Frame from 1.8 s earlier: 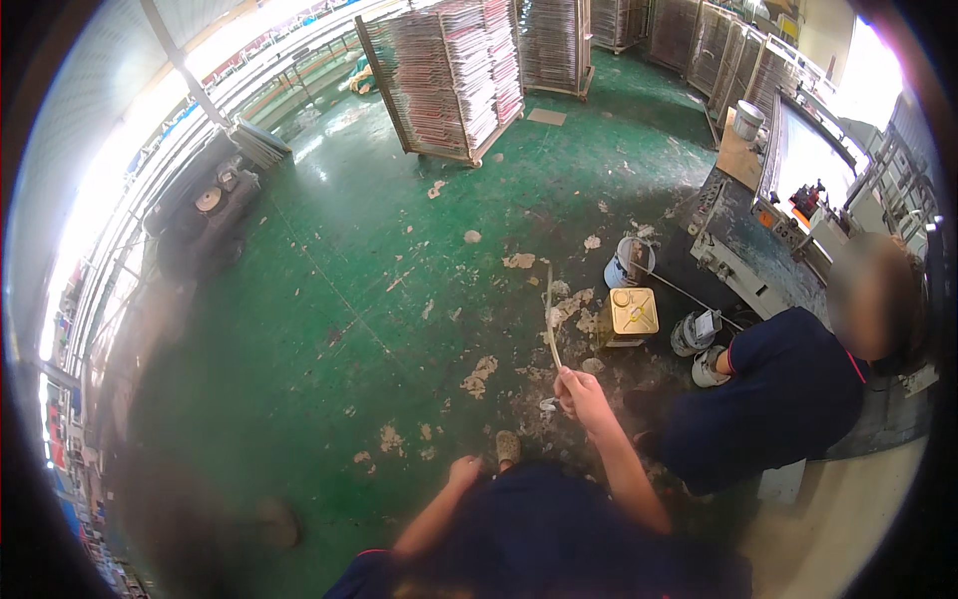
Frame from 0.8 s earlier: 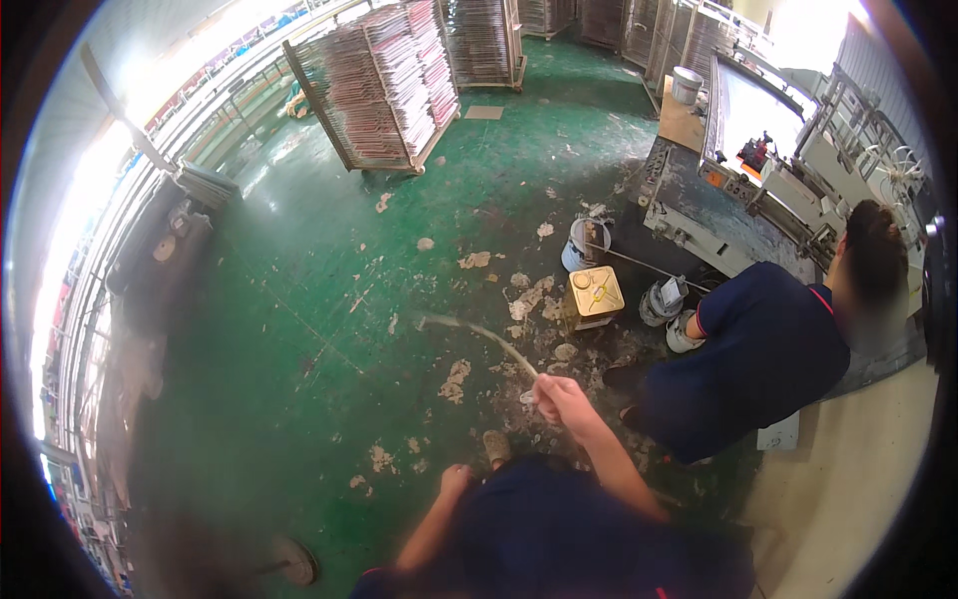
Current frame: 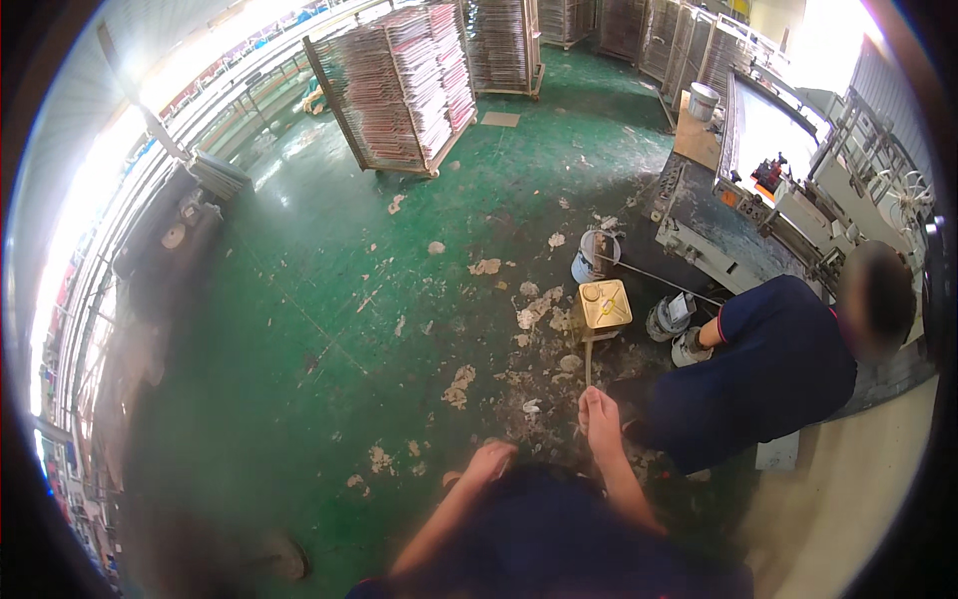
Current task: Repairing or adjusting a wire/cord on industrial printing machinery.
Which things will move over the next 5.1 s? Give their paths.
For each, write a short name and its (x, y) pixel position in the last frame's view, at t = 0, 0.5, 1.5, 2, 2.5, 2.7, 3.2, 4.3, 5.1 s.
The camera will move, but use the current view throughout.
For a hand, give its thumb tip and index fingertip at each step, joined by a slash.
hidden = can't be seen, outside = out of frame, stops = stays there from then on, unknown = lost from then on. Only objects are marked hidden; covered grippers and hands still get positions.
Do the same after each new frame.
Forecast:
long translucent yellowish hose: (588, 364) (542, 355) (501, 366) (486, 359) (495, 394) (504, 367) (493, 352) (623, 412) outside
small white-handled tool: hidden (517, 424) (505, 420) (504, 430) (496, 426) (496, 427) (495, 422) hidden (427, 429)
left hand: (509, 449)/(515, 452) (537, 415)/(549, 410) (521, 409)/(531, 409) (520, 414)/(530, 413) (510, 415)/(522, 414) (509, 414)/(521, 415) (510, 406)/(516, 406) (439, 455)/(441, 452) (438, 433)/(439, 433)
right hand: (592, 387)/(583, 410) (562, 389)/(557, 412) (528, 411)/(526, 429) (529, 416)/(521, 419) (520, 417)/(512, 417) (520, 416)/(512, 416) (519, 409)/(512, 421) (607, 442)/(601, 450) (606, 569)/(609, 572)

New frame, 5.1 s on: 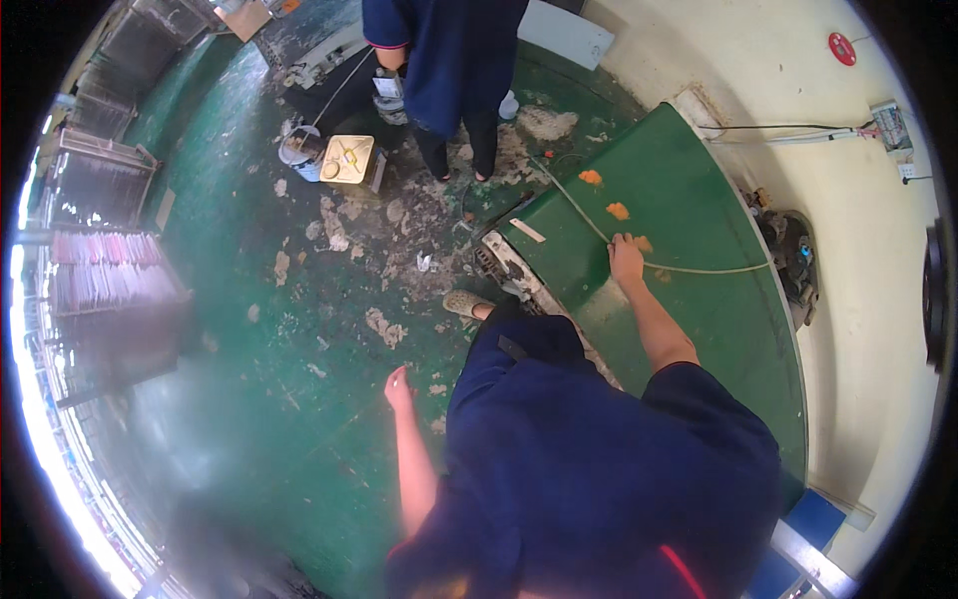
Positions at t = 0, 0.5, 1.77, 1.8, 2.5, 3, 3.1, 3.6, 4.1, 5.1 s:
long translucent yellowish hose: (659, 267) (606, 273) (587, 262) (585, 261) (586, 255) (605, 253) (608, 251) (594, 249) (597, 253) (454, 257)
small white-handled tool: (397, 380) (438, 420) hidden hidden (444, 258) (374, 418) (392, 436) (395, 406) (399, 312) (400, 266)
left hand: (402, 370)/(404, 368) (445, 409)/(446, 408) (481, 254)/(495, 234) (481, 254)/(495, 234) (451, 256)/(456, 243) (378, 410)/(382, 416) (390, 424)/(394, 429) (399, 388)/(400, 388) (413, 298)/(415, 294) (402, 238)/(418, 234)
right hand: (609, 245)/(614, 242) (532, 259)/(534, 254) (510, 245)/(514, 248) (509, 246)/(513, 248) (508, 233)/(517, 233) (505, 220)/(518, 225) (510, 233)/(524, 235) (510, 243)/(521, 246) (512, 232)/(521, 242) (521, 214)/(526, 207)

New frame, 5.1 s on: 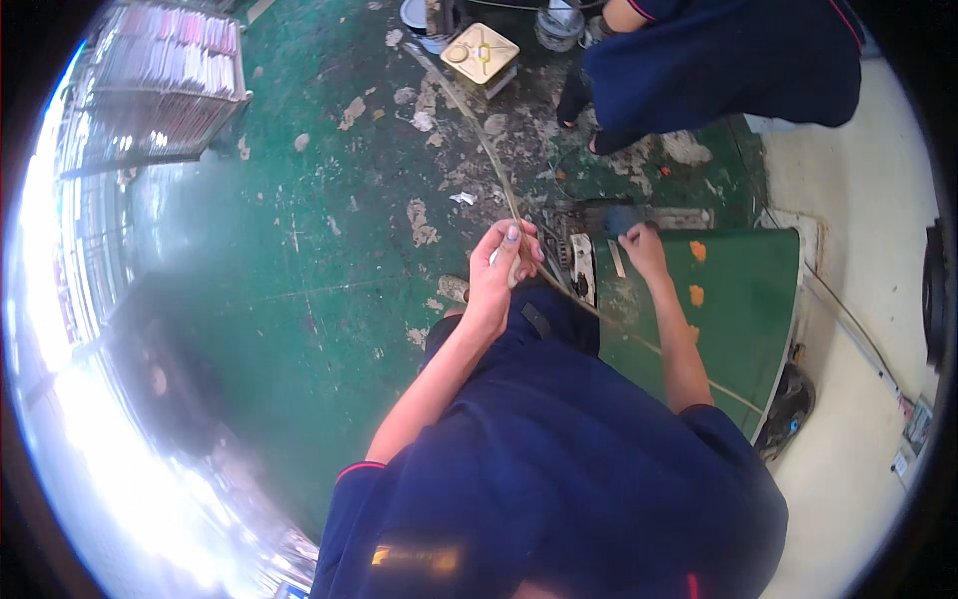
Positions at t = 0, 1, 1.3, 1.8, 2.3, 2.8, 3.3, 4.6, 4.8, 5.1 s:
long translucent yellowish hose: (554, 283) (558, 308) (568, 330) (569, 349) (608, 386) (598, 355) (602, 355) (597, 327) (576, 331) (580, 336)
flat metal blade: (617, 258) (613, 253) (640, 268) (621, 358) (633, 296) (622, 268) (617, 259) (609, 254) (593, 254) (586, 249)
small white-handled tool: (495, 255) (514, 263) (551, 279) (591, 293) (599, 268) (598, 268) (602, 273) (565, 253) (549, 256) (554, 264)
left hand: (515, 229)/(532, 232) (543, 243)/(560, 250) (584, 272)/(592, 272) (599, 291)/(597, 286) (615, 279)/(609, 270) (610, 274)/(605, 268) (611, 271)/(609, 266) (582, 254)/(576, 249) (566, 256)/(562, 251) (567, 261)/(567, 256)
right hand: (620, 234)/(628, 231) (622, 235)/(620, 235) (655, 259)/(657, 248) (618, 369)/(622, 354) (625, 310)/(634, 306) (622, 287)/(628, 264) (623, 291)/(625, 258) (608, 273)/(614, 253) (595, 272)/(601, 253) (593, 267)/(592, 246)

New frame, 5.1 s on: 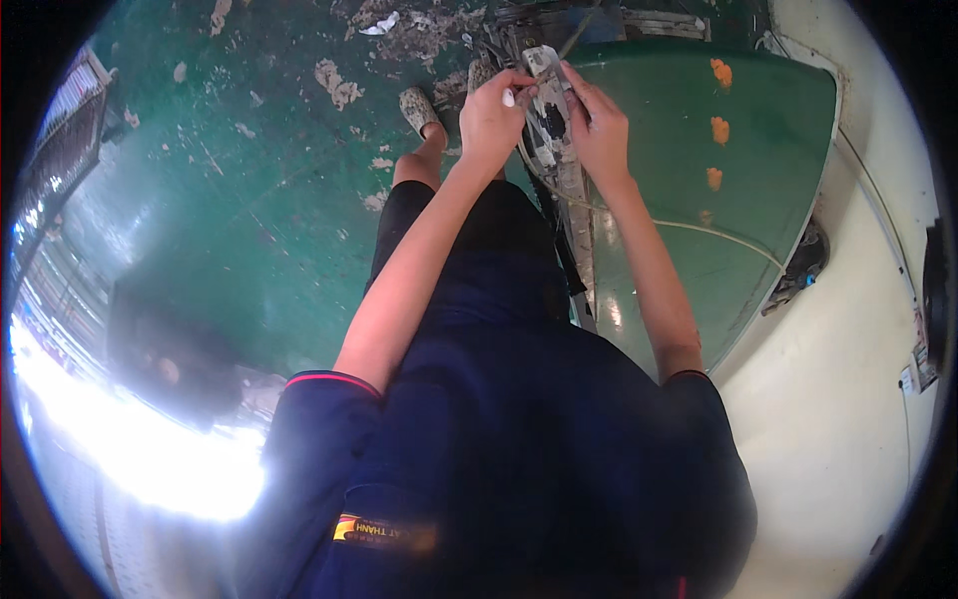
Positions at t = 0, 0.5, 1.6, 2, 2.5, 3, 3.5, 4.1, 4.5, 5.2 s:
long translucent yellowish hose: (566, 198) (564, 203) (569, 211) (577, 216) (578, 206) (576, 202) (577, 201) (573, 201) (564, 192) (577, 333)
flat metal blade: (557, 72) (551, 69) (540, 71) (541, 71) (530, 73) (535, 68) (525, 63) (539, 69) (563, 59) (768, 18)
small white-handled tool: (509, 97) (519, 103) hidden hidden (518, 99) hidden hidden hidden hidden (526, 211)
left hand: (529, 91)/(528, 83) (539, 93)/(537, 88) (536, 97)/(535, 93) (536, 111)/(540, 98) (523, 98)/(524, 84) (533, 95)/(531, 87) (528, 96)/(526, 89) (530, 100)/(532, 86) (524, 93)/(523, 81) (599, 194)/(588, 158)
right hand: (571, 96)/(566, 66) (570, 93)/(558, 65) (567, 105)/(544, 66) (565, 105)/(537, 66) (558, 98)/(542, 63) (561, 98)/(540, 62) (552, 95)/(531, 58) (562, 107)/(542, 63) (552, 82)/(536, 49) (763, 112)/(822, 63)

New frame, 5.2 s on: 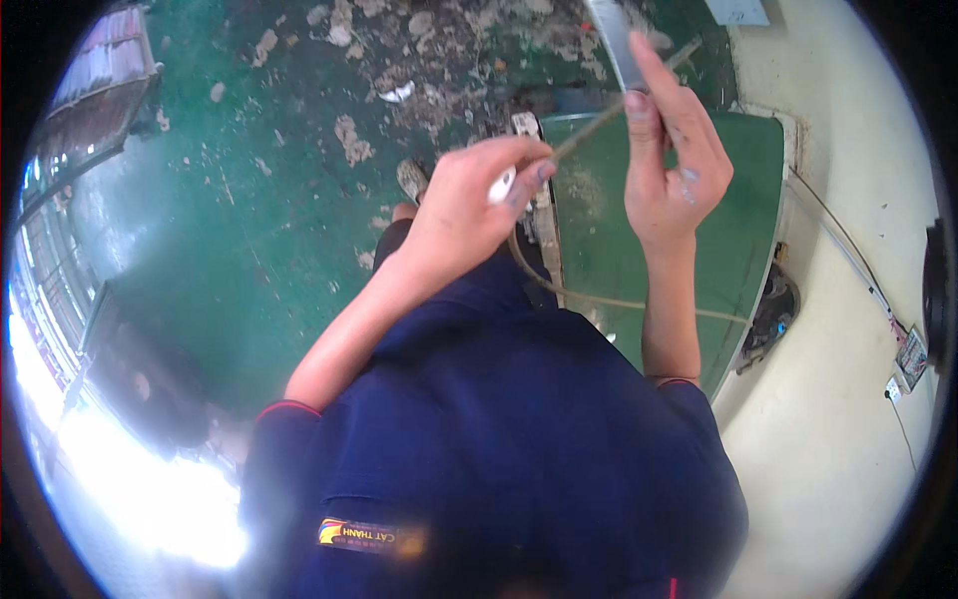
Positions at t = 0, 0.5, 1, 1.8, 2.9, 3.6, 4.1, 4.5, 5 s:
long translucent yellowish hose: (539, 280) (600, 303) (592, 299) (519, 235) (418, 92) (527, 235) (533, 262) stops
flat metal blade: (615, 42) (586, 6) hidden (706, 127) hidden (575, 164) (547, 170) (540, 163) (542, 156)
small white-handled tool: (501, 186) (480, 248) (476, 204) hidden hidden (488, 161) (504, 185) (514, 186) (516, 185)
left hand: (547, 170)/(541, 154) (573, 239)/(571, 211) (539, 185)/(540, 173) (478, 148)/(491, 149) (422, 112)/(435, 113) (508, 155)/(515, 158) (523, 179)/(522, 190) (530, 174)/(525, 179) (531, 174)/(528, 178)
right hand: (631, 96)/(640, 50) (623, 74)/(628, 2) unknown

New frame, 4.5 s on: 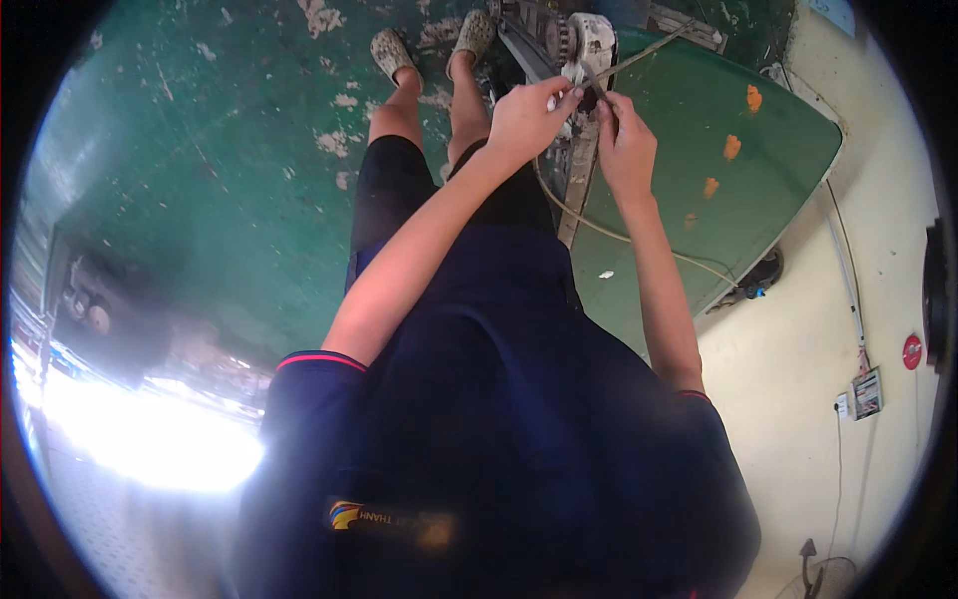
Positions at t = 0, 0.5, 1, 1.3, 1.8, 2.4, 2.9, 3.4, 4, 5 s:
long translucent yellowish hose: (563, 207) (563, 211) (561, 207) (558, 199) (556, 194) (547, 194) stops

